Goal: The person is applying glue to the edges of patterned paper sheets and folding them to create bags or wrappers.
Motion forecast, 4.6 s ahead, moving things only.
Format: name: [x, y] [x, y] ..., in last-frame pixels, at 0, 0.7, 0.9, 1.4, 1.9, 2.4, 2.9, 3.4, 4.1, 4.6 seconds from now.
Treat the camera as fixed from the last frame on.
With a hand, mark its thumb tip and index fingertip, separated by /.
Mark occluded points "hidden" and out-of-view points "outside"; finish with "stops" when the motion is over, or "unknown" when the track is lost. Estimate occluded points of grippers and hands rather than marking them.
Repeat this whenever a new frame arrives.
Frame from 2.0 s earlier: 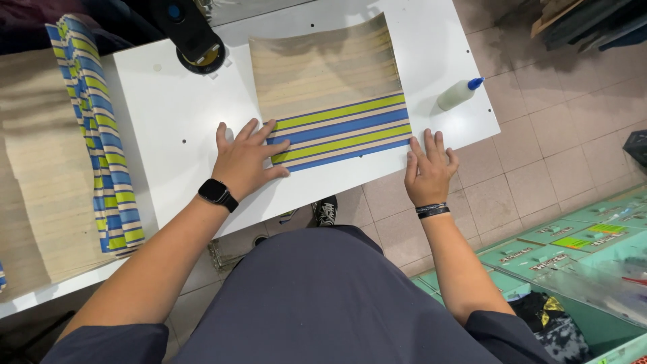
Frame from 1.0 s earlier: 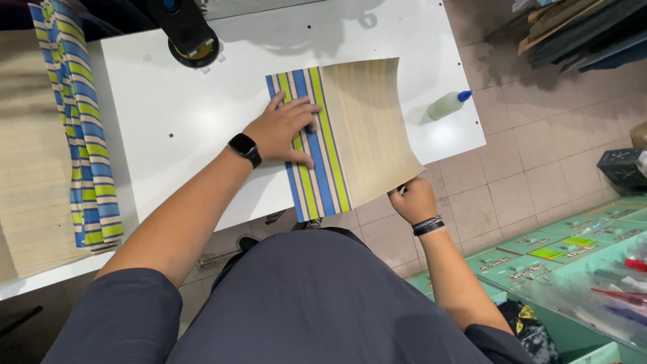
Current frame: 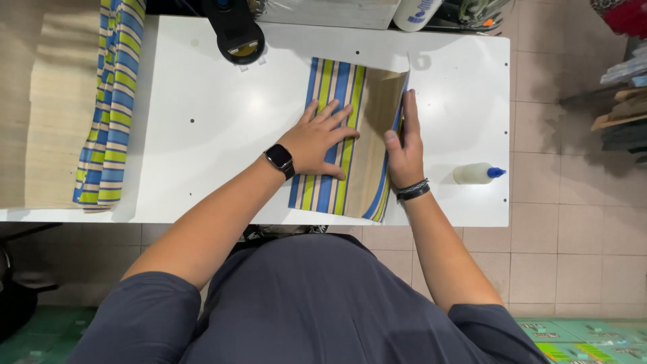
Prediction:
left hand: [346, 179]/[356, 133] [336, 164]/[339, 160] [341, 173]/[343, 156] [344, 197]/[350, 166] [343, 207]/[348, 165] [342, 207]/[350, 153] [342, 210]/[349, 153] [343, 208]/[350, 150] stops
right hand: [391, 129]/[409, 92] [351, 147]/[371, 108] [350, 146]/[370, 109] [352, 151]/[366, 118] [344, 197]/[361, 158] [344, 202]/[356, 162] [344, 204]/[354, 164] [342, 203]/[354, 164] [340, 215]/[340, 180] [338, 211]/[343, 180]

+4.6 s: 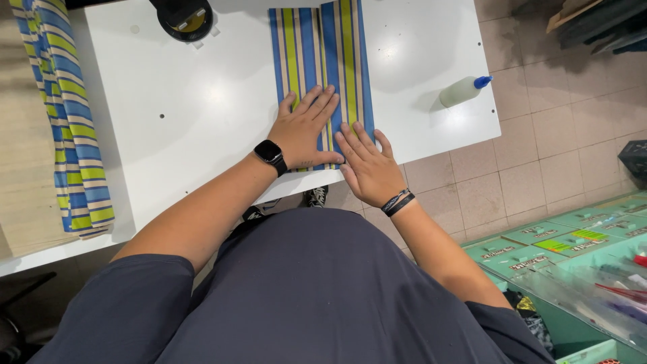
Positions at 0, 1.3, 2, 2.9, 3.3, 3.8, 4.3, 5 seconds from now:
blue and green striped paper sheet: [322, 86] [324, 87] [313, 89] [304, 100] [303, 102] [301, 104] [278, 115] [318, 143]
left hand: [345, 158]/[337, 99] [347, 160]/[339, 101] [338, 157]/[361, 157] [289, 136]/[288, 144] [292, 145]/[296, 113] [268, 158]/[253, 113] [268, 187]/[266, 168] [179, 168]/[187, 164]
right hand: [342, 167]/[337, 134] [362, 185]/[358, 148] [363, 79]/[349, 61] [332, 138]/[320, 117] [298, 144]/[307, 104] [365, 115]/[374, 82] [365, 190]/[387, 168] [373, 196]/[376, 204]

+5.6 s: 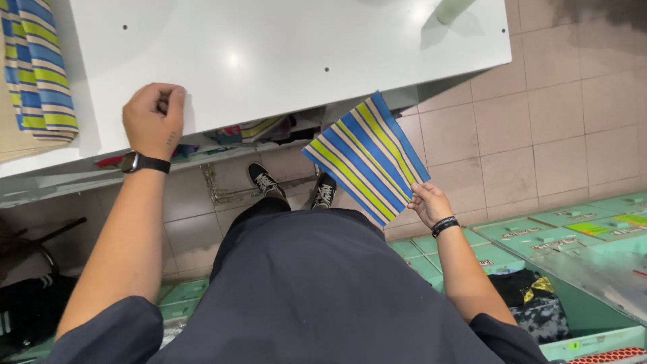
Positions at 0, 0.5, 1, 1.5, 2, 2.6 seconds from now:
blue and green striped paper sheet: [368, 159] [391, 127] [402, 154] [415, 92] hidden hidden
left hand: [177, 91]/[182, 96] [175, 86]/[173, 95] [172, 87]/[174, 96] [176, 88]/[178, 98] [177, 85]/[175, 93] [151, 82]/[158, 91]
right hand: [413, 183]/[419, 188] [413, 145]/[412, 145] [425, 143]/[432, 152] [432, 99]/[435, 103] [365, 81]/[367, 80] [360, 112]/[361, 114]

